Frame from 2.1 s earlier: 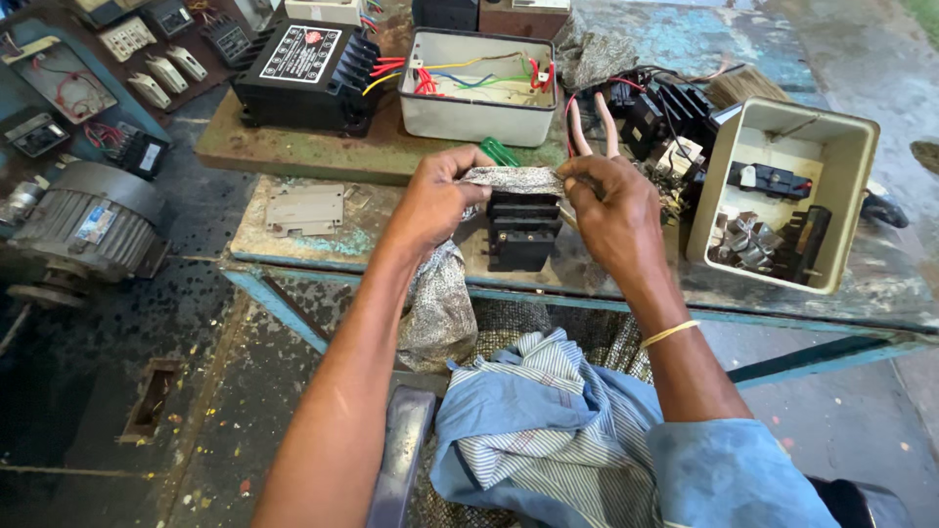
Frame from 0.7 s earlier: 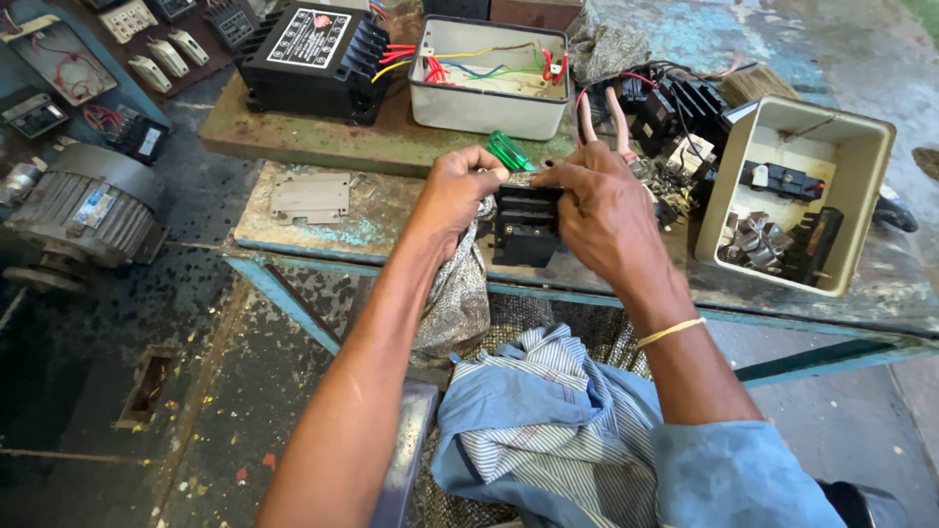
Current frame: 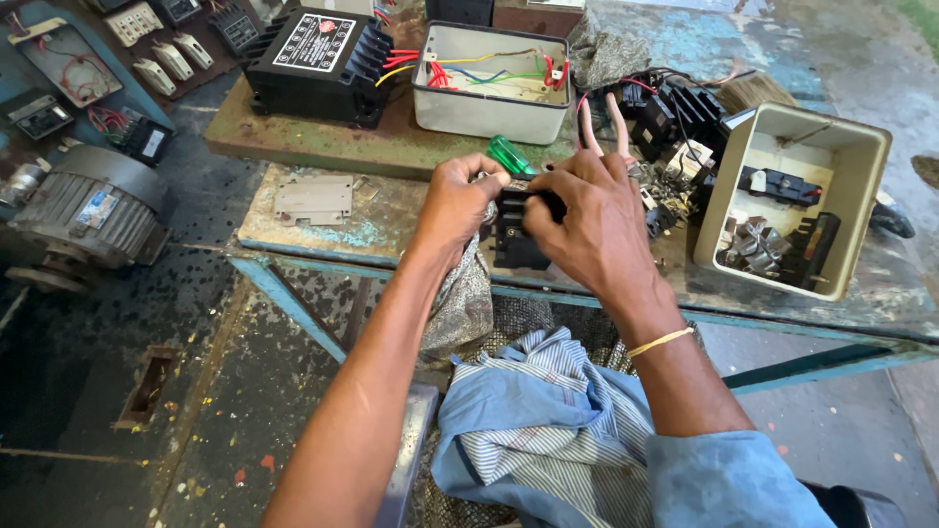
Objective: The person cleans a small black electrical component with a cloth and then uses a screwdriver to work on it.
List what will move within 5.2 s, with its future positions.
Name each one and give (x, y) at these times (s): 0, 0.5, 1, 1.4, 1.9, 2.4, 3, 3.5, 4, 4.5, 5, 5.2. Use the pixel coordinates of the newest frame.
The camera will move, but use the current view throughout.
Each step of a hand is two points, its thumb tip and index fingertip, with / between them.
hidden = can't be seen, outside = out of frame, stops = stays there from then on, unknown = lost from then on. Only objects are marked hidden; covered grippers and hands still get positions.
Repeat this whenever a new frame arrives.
small black ribbed electrical component: (518, 230) (521, 224) (525, 223) (523, 222) (520, 220) (522, 219) (518, 221) (519, 222) (518, 223) (523, 222) (538, 255) (540, 250)
dirty grey cleaning rag: (461, 290) (458, 297) (451, 304) (451, 307) (450, 308) (439, 309) (437, 312) (424, 331) (445, 296) (447, 268) (500, 268) (519, 263)
left hand: (507, 178)/(505, 184) (504, 179)/(505, 183) (496, 188)/(510, 177) (494, 189)/(505, 179) (493, 184)/(502, 179) (478, 201)/(507, 176) (483, 204)/(473, 216) (440, 256)/(437, 267) (417, 323)/(428, 324) (474, 219)/(463, 227) (546, 172)/(566, 182) (531, 182)/(549, 164)
right hand: (540, 206)/(540, 187) (497, 246)/(530, 189) (501, 240)/(529, 187) (501, 240)/(530, 192) (500, 238)/(535, 195) (497, 241)/(533, 193) (496, 242)/(525, 192) (500, 243)/(527, 193) (501, 245)/(531, 196) (500, 253)/(530, 195) (537, 223)/(546, 175) (585, 223)/(567, 184)

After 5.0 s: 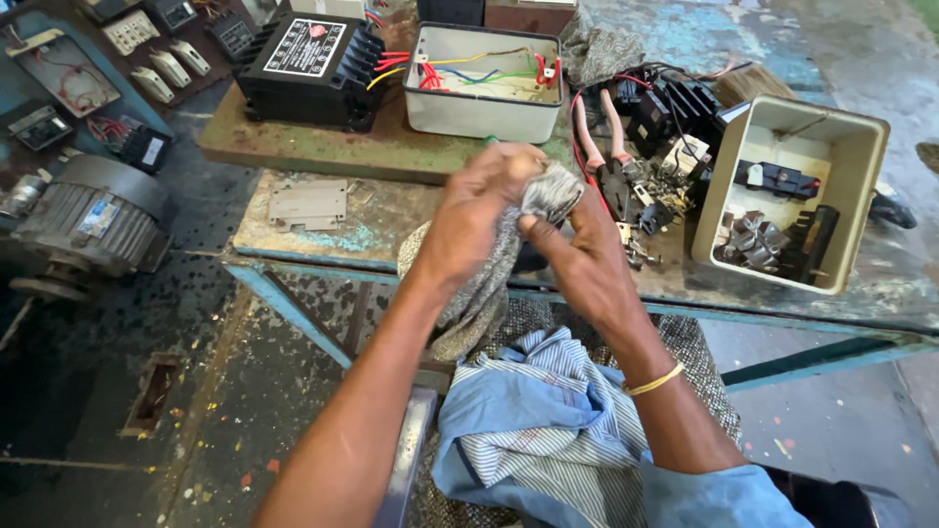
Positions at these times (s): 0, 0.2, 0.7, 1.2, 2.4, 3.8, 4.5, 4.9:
small black ribbed electrical component: (530, 257) (532, 252) (538, 242) (513, 235) (496, 232) (503, 221) (504, 213) (498, 220)
dirty grey cleaning rag: (491, 271) (511, 265) (536, 313) (555, 287) (520, 309) (532, 296) (514, 316) (519, 299)
left hand: (534, 174)/(556, 183) (521, 183)/(539, 165) (530, 252)/(529, 168) (525, 227)/(528, 175) (470, 185)/(499, 167) (471, 191)/(492, 171) (459, 182)/(481, 170) (462, 186)/(484, 169)
right hand: (528, 225)/(536, 176) (576, 224)/(557, 185) (563, 228)/(571, 204) (567, 218)/(578, 181) (514, 239)/(528, 226) (546, 208)/(564, 195) (527, 261)/(527, 229) (542, 206)/(555, 197)

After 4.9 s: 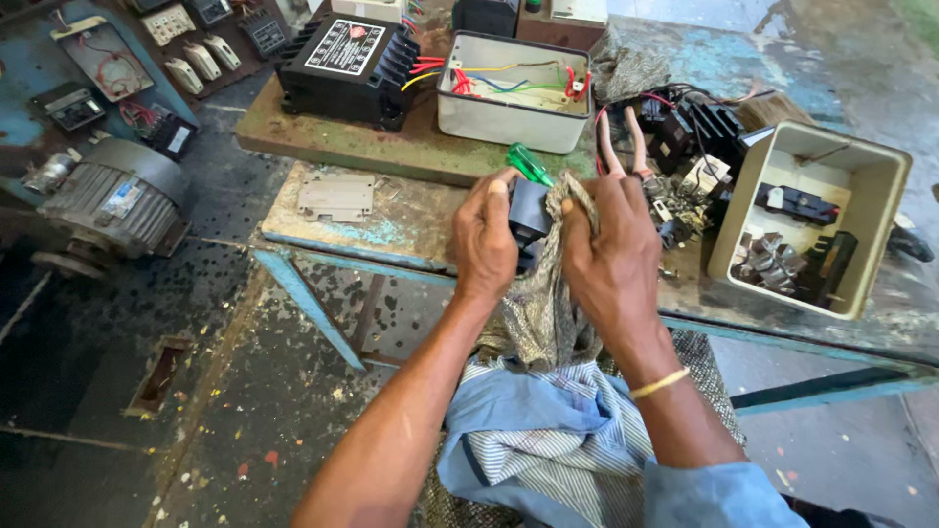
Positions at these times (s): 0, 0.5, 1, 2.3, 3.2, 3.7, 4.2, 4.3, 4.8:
small black ribbed electrical component: (528, 217) (528, 205) (528, 193) (530, 220) (529, 222) (518, 218) (520, 199) (528, 216) (530, 221)
dirty grey cleaning rag: (546, 293) (531, 298) (527, 300) (554, 296) (550, 302) (535, 302) (528, 307) (539, 317) (553, 308)
right hand: (575, 205)/(588, 197) (532, 215)/(541, 204) (524, 224)/(535, 209) (583, 190)/(594, 179) (563, 201)/(572, 193) (532, 206)/(541, 192) (528, 233)/(532, 217) (544, 240)/(551, 221) (576, 221)/(583, 207)

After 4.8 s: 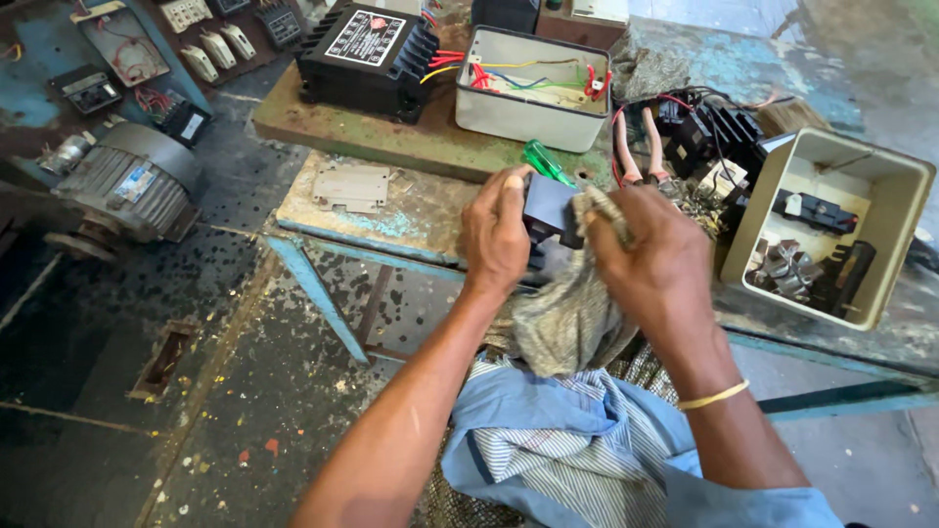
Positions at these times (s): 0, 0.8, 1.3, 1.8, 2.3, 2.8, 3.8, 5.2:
small black ribbed electrical component: (547, 217) (539, 202) (544, 202) (521, 205) (509, 195) (508, 192) (519, 204) (526, 203)
dirty grey cleaning rag: (569, 305) (557, 291) (560, 314) (552, 305) (546, 314) (546, 284) (547, 308) (553, 318)
left hand: (507, 179)/(525, 170) (498, 166)/(516, 168) (525, 166)/(526, 181) (482, 160)/(520, 172) (462, 162)/(488, 159) (479, 160)/(512, 161) (469, 178)/(500, 170) (475, 174)/(498, 191)
right hand: (596, 218)/(604, 204) (577, 209)/(585, 182) (573, 247)/(576, 220) (575, 227)/(580, 222) (570, 245)/(587, 224) (553, 205)/(567, 200) (549, 243)/(560, 230) (557, 247)/(567, 238)

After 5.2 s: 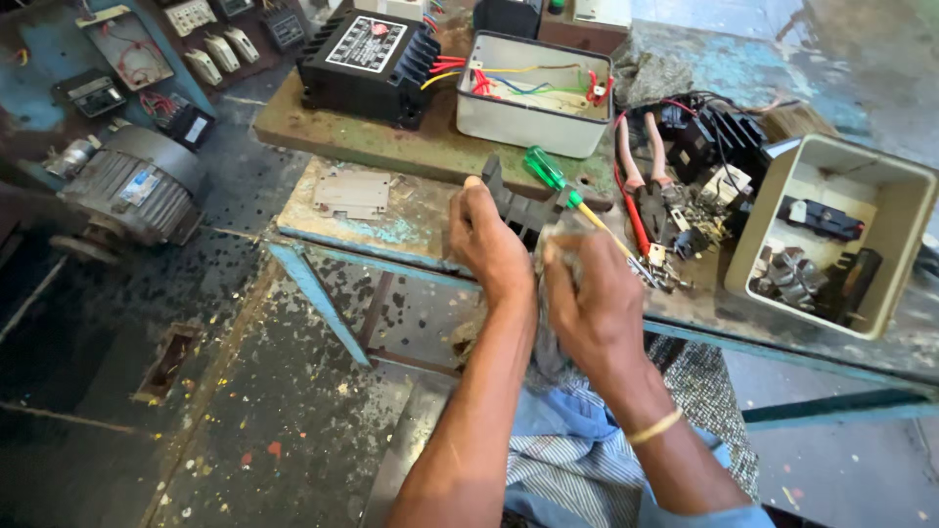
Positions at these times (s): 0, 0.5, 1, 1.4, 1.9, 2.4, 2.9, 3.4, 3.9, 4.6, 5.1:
left hand: (469, 177)/(493, 193) (476, 178)/(496, 188) (478, 177)/(497, 175) (486, 182)/(492, 165) (480, 179)/(486, 169) (480, 183)/(481, 166) (490, 186)/(493, 185) stops
right hand: (552, 251)/(562, 241) (564, 238)/(574, 221) (564, 230)/(570, 211) (557, 232)/(564, 215) (556, 244)/(557, 225) (565, 243)/(578, 227) (549, 192)/(558, 177) (548, 221)/(551, 201) (543, 240)/(548, 224) (536, 229)/(541, 213) (537, 231)/(540, 218)

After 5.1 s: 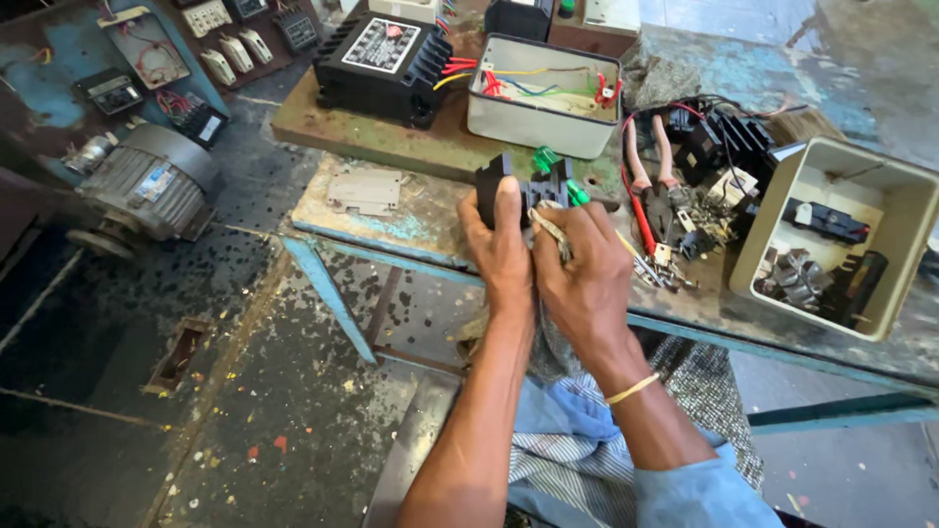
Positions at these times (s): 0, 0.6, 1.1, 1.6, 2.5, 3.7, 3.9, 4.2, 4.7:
small black ribbed electrical component: (528, 192) (529, 199) (528, 201) (533, 190) (523, 195) (532, 209) (531, 216) (533, 205) (534, 207)
dirty grey cleaning rag: (549, 326) (550, 323) (555, 300) (544, 325) (548, 314) (537, 318) (550, 325) (538, 320) (543, 309)
left hand: (507, 188)/(499, 191) (514, 191)/(501, 190) (482, 199)/(498, 187) (497, 194)/(502, 191) (487, 180)/(501, 187) (511, 174)/(514, 191) (509, 177)/(515, 189) (508, 177)/(514, 187) (516, 173)/(523, 190)
right hand: (546, 231)/(549, 218) (549, 228)/(556, 212) (563, 213)/(566, 201) (533, 231)/(534, 216) (537, 227)/(527, 206) (543, 229)/(545, 213) (558, 243)/(557, 224) (542, 230)/(541, 210) (545, 214)/(557, 199)

